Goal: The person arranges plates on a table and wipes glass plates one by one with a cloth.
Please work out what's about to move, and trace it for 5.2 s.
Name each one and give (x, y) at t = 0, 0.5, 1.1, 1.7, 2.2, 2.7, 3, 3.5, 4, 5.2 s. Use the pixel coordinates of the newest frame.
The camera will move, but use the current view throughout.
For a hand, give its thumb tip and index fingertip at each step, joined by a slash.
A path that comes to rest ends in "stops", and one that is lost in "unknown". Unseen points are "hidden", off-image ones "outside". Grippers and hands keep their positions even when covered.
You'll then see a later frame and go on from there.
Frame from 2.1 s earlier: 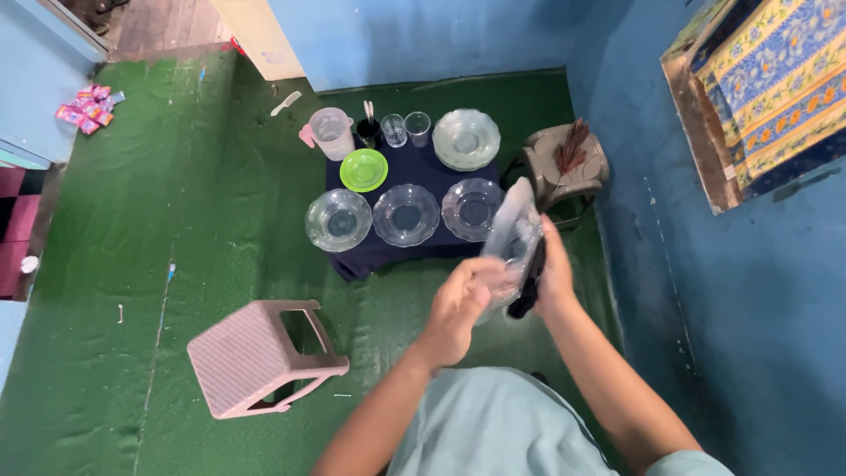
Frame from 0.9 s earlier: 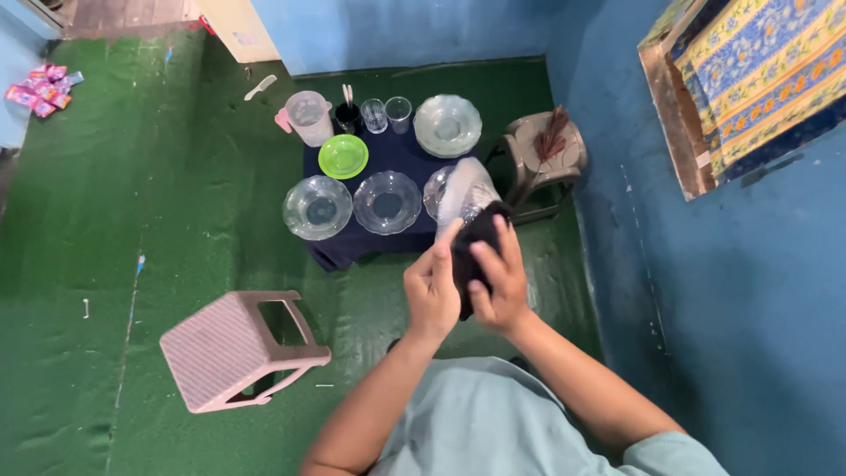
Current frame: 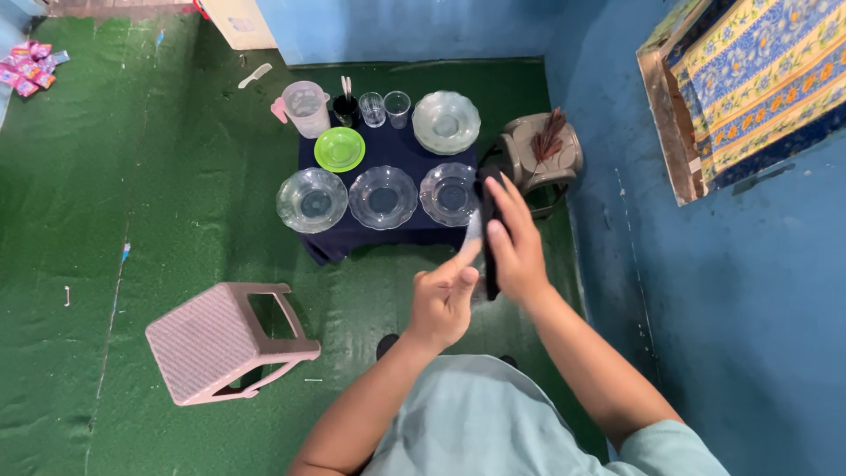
patterned clear glass plate: (477, 238) (445, 226) (432, 236) (440, 234) (437, 221) (449, 247) (423, 251) (436, 218) (515, 260) (479, 265)
black cloth: (490, 225) (462, 238) (440, 240) (443, 228) (474, 221) (452, 261) (471, 309) (506, 269) (471, 238) (488, 228)
left hand: (472, 271)/(474, 244) (424, 243)/(440, 224) (429, 266)/(434, 243) (434, 248)/(447, 248) (464, 255)/(455, 223) (455, 319)/(463, 278) (384, 318)/(398, 267) (390, 235)/(399, 204) (458, 265)/(472, 240) (435, 263)/(443, 237)
right hand: (493, 227)/(489, 187) (461, 267)/(472, 223) (449, 251)/(437, 212) (451, 258)/(438, 224) (472, 240)/(480, 207) (511, 225)/(467, 220) (478, 266)/(468, 247) (497, 251)/(503, 246) (470, 282)/(468, 234) (475, 267)/(480, 224)

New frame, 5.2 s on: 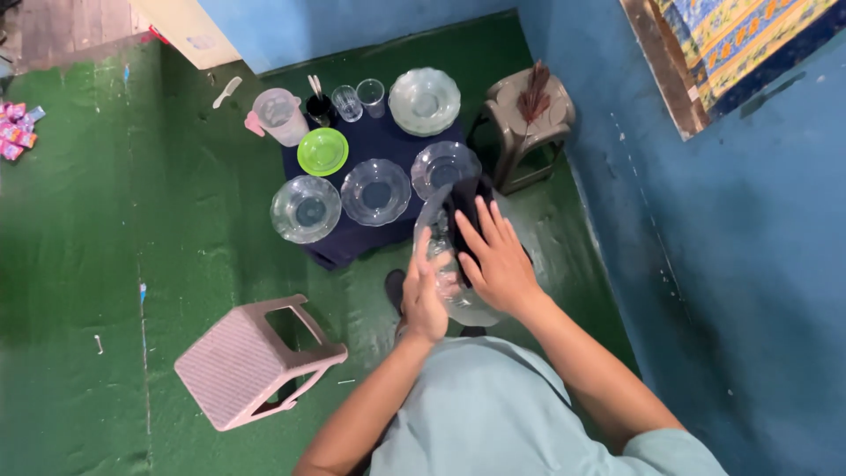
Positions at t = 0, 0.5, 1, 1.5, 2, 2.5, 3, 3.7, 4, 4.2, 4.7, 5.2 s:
patterned clear glass plate: (465, 254) (480, 254) (475, 252) (482, 251) (488, 249) (484, 245) (479, 248) (456, 248) (461, 246) (451, 251) (456, 252) (460, 252)
black cloth: (467, 216) (474, 203) (458, 220) (459, 218) (459, 214) (453, 215) (445, 222) (452, 228) (435, 230) (447, 226) (446, 223) (457, 215)
left hand: (419, 261)/(426, 232) (427, 258)/(436, 228) (423, 256)/(428, 227) (430, 251)/(439, 224) (433, 249)/(445, 226) (433, 244)/(440, 220) (435, 246)/(437, 223) (420, 245)/(417, 227) (430, 248)/(425, 225) (416, 248)/(414, 230) (421, 246)/(419, 227) (433, 247)/(428, 224)
right hand: (461, 257)/(458, 213) (465, 252)/(459, 207) (456, 266)/(448, 222) (456, 267)/(450, 222) (457, 264)/(451, 220) (451, 269)/(445, 222) (446, 272)/(438, 228) (453, 272)/(445, 232) (439, 282)/(432, 239) (444, 270)/(439, 230) (448, 265)/(442, 224) (453, 260)/(449, 220)

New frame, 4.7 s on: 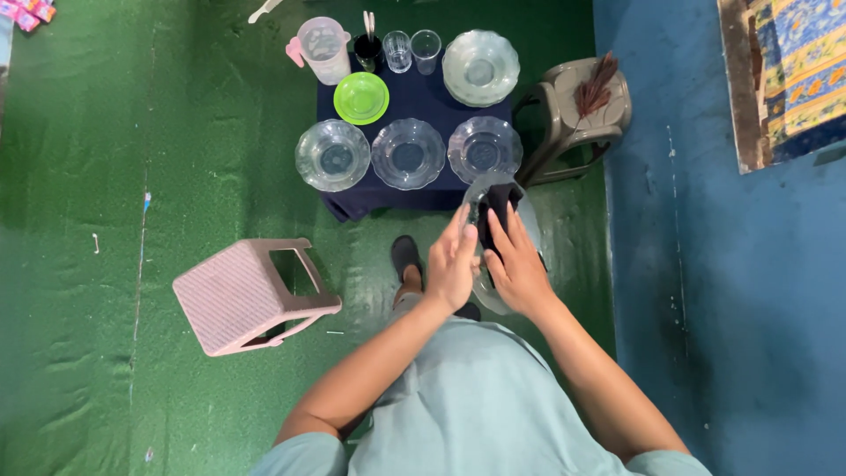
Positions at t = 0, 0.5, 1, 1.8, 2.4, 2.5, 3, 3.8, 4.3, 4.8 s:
patterned clear glass plate: (501, 242) (507, 244) (510, 241) (486, 226) (483, 233) (477, 228) (490, 233) (521, 204) (506, 210) (510, 202)
black cloth: (497, 209) (509, 202) (480, 202) (461, 210) (509, 191) (498, 209) (510, 202) (487, 191) (475, 202) (491, 212)
left hand: (468, 229)/(465, 206) (481, 233)/(478, 205) (481, 233)/(481, 213) (458, 226)/(452, 200) (453, 223)/(450, 201) (445, 218)/(444, 198) (455, 218)/(455, 199) (474, 204)/(476, 175) (464, 212)/(465, 186) (462, 206)/(463, 179)
right hand: (488, 254)/(492, 209) (492, 249)/(499, 206) (482, 245)/(480, 205) (467, 255)/(464, 213) (496, 225)/(501, 185) (489, 250)/(490, 211) (498, 245)/(497, 202) (482, 249)/(481, 199) (478, 262)/(475, 216) (490, 265)/(487, 227)

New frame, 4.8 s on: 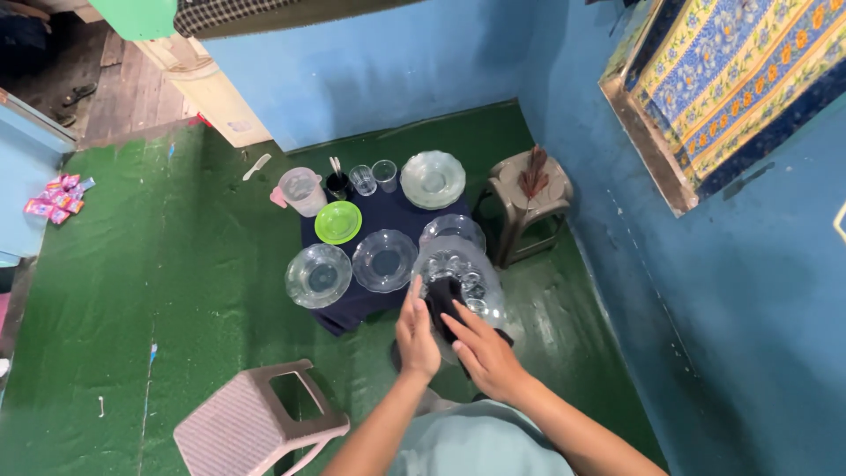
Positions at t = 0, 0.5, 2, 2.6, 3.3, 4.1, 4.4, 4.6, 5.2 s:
patterned clear glass plate: (459, 288) (457, 285) (478, 291) (473, 290) (464, 302) (451, 288) (417, 283) (394, 283) (386, 311)
black cloth: (446, 300) (452, 295) (457, 284) (465, 272) (469, 283) (423, 283) (407, 283) (398, 304) (414, 236)
left hand: (417, 301)/(417, 277) (419, 292)/(421, 271) (440, 294)/(443, 285) (439, 293)/(443, 287) (434, 304)/(436, 297) (419, 302)/(420, 290) (379, 293)/(380, 282) (352, 296)/(354, 285) (344, 364)/(352, 332)
right hand: (455, 348)/(446, 314) (455, 337)/(450, 297) (458, 325)/(453, 288) (459, 306)/(460, 273) (473, 316)/(465, 287) (433, 331)/(421, 293) (423, 328)/(408, 283) (439, 325)/(400, 309) (430, 275)/(423, 237)

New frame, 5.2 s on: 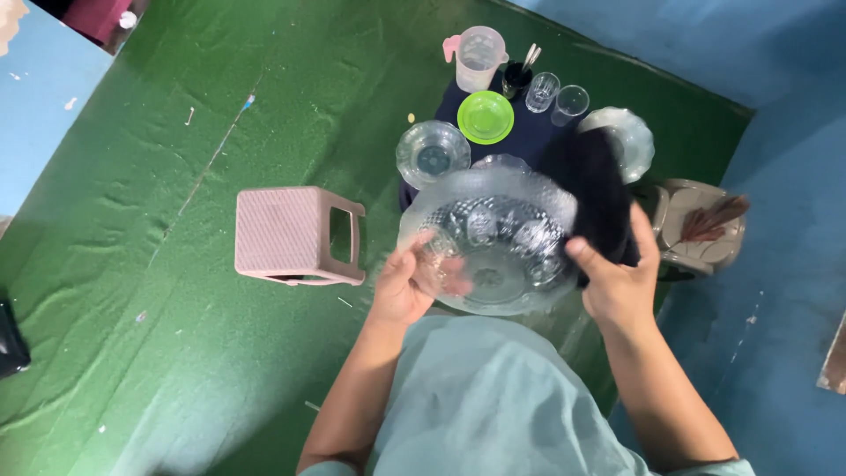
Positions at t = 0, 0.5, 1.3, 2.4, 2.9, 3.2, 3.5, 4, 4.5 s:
patterned clear glass plate: (489, 242) (506, 231) (464, 217) hidden (457, 224) (463, 216) (462, 208) (514, 174) (566, 200)
black cloth: (595, 192) (518, 232) (517, 221) (473, 233) (494, 235) (458, 218) (492, 205) (503, 191) (494, 294)
left hand: (406, 256)/(435, 230) (457, 252)/(486, 242) (416, 232)/(454, 214) (482, 270)/(482, 273) (434, 248)/(460, 235) (462, 260)/(468, 254) (450, 243)/(468, 249) (483, 199)/(491, 225) (552, 265)/(578, 225)
right hand: (572, 248)/(603, 201) (498, 272)/(518, 225) (498, 266)/(524, 210) (477, 274)/(474, 239) (489, 267)/(496, 221) (472, 259)/(469, 223) (490, 238)/(497, 195) (484, 247)/(497, 205) (616, 247)/(572, 216)

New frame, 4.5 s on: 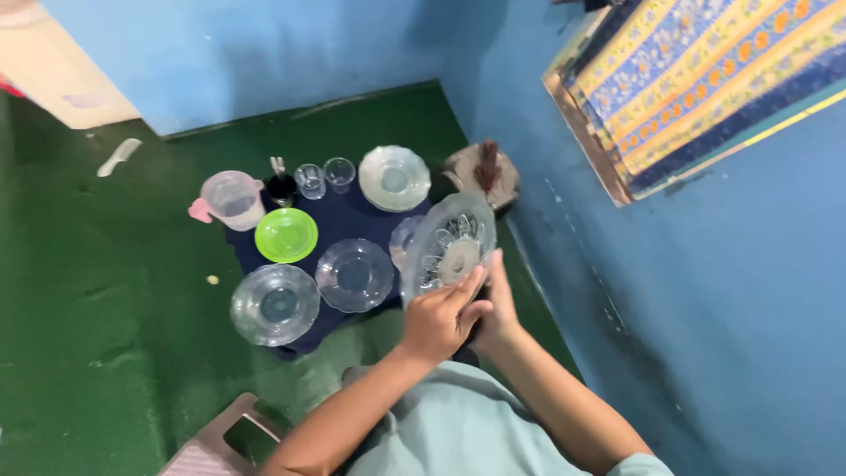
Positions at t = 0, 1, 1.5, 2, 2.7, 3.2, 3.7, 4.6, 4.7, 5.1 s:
patterned clear glass plate: (449, 254) (470, 304) (519, 328) (531, 382) (446, 336) (364, 276) (365, 274) (358, 263) stops
black cloth: (467, 354) (483, 299) (523, 339) (547, 346) (495, 313) (488, 278) (484, 282) (524, 330) (535, 329) (559, 304)
left hand: (493, 307)/(479, 267) (440, 362)/(421, 294) (515, 360)/(489, 325) (521, 388)/(496, 367) (418, 372)/(421, 365) (351, 302)/(349, 298) (357, 299)/(343, 298) (432, 328)/(428, 319) (457, 330)/(455, 320) (474, 300)/(472, 291)
right hand: (502, 251)/(456, 254) (476, 340)/(467, 297) (529, 383)/(518, 337) (553, 347)/(542, 322) (488, 320)/(485, 306) (485, 283)/(486, 270) (481, 288)/(485, 275) (531, 340)/(528, 314) (543, 338)/(538, 313) (574, 312)/(563, 288)

